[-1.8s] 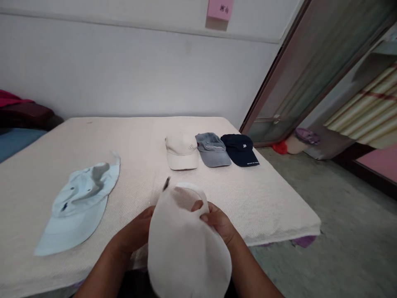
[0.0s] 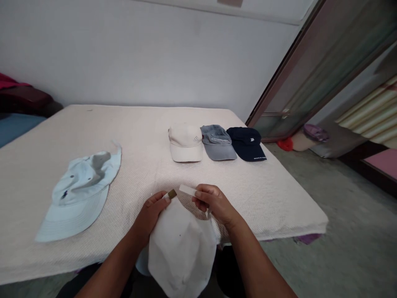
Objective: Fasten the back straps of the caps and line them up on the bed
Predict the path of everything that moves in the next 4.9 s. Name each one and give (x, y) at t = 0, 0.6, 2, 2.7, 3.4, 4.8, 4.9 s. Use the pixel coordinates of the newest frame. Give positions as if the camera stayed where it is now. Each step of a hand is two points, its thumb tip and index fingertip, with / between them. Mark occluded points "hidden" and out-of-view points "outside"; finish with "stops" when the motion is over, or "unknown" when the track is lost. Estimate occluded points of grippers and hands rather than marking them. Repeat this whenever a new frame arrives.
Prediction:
white cap with CK logo: (183, 247) (183, 248) (183, 255) (182, 259) (182, 255) (186, 260) (185, 260)
left hand: (172, 199)/(175, 198) (173, 196)/(178, 196) (181, 206)/(181, 210) (182, 209)/(184, 218) (178, 208)/(183, 207) (188, 223)/(189, 216) (186, 219)/(188, 215)
right hand: (195, 193)/(195, 200) (194, 194)/(194, 201) (191, 206)/(193, 212) (188, 208)/(190, 215) (190, 204)/(194, 206) (186, 209)/(182, 203) (186, 209)/(182, 204)

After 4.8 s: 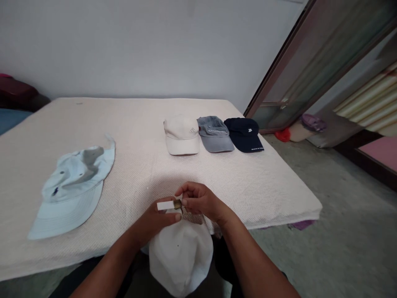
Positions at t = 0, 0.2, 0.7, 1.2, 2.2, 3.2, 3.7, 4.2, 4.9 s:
white cap with CK logo: (181, 252) (181, 252) (181, 252) (181, 245) (186, 197) (252, 174) (259, 180) stops
left hand: (183, 216)/(185, 209) (181, 212)/(183, 208) (182, 212)/(187, 206) (178, 199)/(181, 203) (156, 169)/(163, 161) (182, 185)/(185, 183) (186, 187)/(188, 185) (176, 187)/(178, 185) (28, 202)/(17, 200)
right hand: (182, 202)/(177, 196) (181, 202)/(177, 197) (183, 204)/(177, 198) (182, 201)/(177, 197) (225, 193)/(220, 187) (284, 175)/(276, 179) (293, 180)/(286, 180) (288, 178)/(283, 173) (155, 209)/(149, 211)

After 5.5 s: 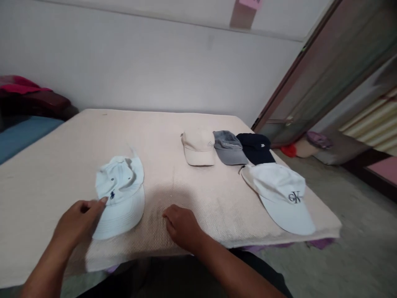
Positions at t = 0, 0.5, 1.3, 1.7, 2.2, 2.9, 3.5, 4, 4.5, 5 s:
light blue cap: (119, 195) (126, 197) (190, 235) (193, 239) (197, 247) (205, 253) (202, 259) (200, 265) stops
left hand: (108, 200)/(96, 207) (117, 198)/(113, 194) (174, 227)/(178, 222) (179, 246)/(192, 233) (186, 223)/(189, 212) (194, 213)/(199, 214) (196, 213)/(197, 218) (195, 213)/(195, 215) (200, 215)/(199, 217) (203, 217)/(202, 217)
right hand: (168, 221)/(163, 218) (170, 221)/(165, 217) (207, 202)/(202, 201) (218, 214)/(209, 203) (232, 204)/(226, 196) (235, 190)/(229, 191) (223, 210)/(222, 209) (214, 213)/(215, 221) (210, 215)/(210, 219) (206, 213)/(209, 218)

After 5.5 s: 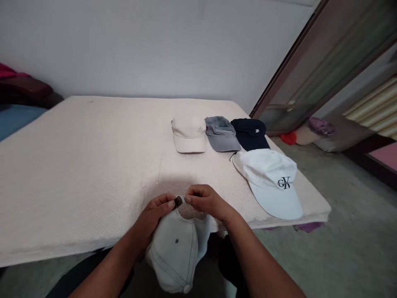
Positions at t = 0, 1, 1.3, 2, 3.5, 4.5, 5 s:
left hand: (176, 203)/(177, 204) (180, 204)/(179, 207) (177, 204)/(177, 207) (179, 205)/(179, 208) (183, 210)/(181, 215) stops
right hand: (185, 198)/(190, 203) (189, 197)/(190, 201) (190, 197)/(192, 201) (186, 202)/(189, 207) (187, 203)/(191, 205) (184, 206)/(188, 207) (188, 211)/(189, 210)

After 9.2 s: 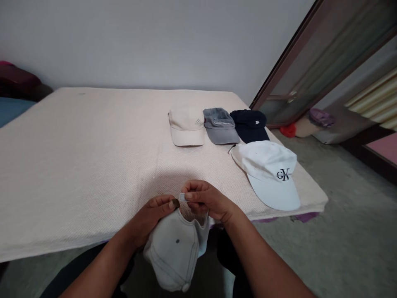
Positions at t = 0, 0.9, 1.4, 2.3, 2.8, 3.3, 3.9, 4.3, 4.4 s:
right hand: (186, 196)/(188, 196) (185, 203)/(185, 201) (186, 201)/(184, 200) (181, 203)/(183, 200) (182, 204)/(185, 201) (184, 207)/(186, 203) (182, 205)/(185, 202) stops

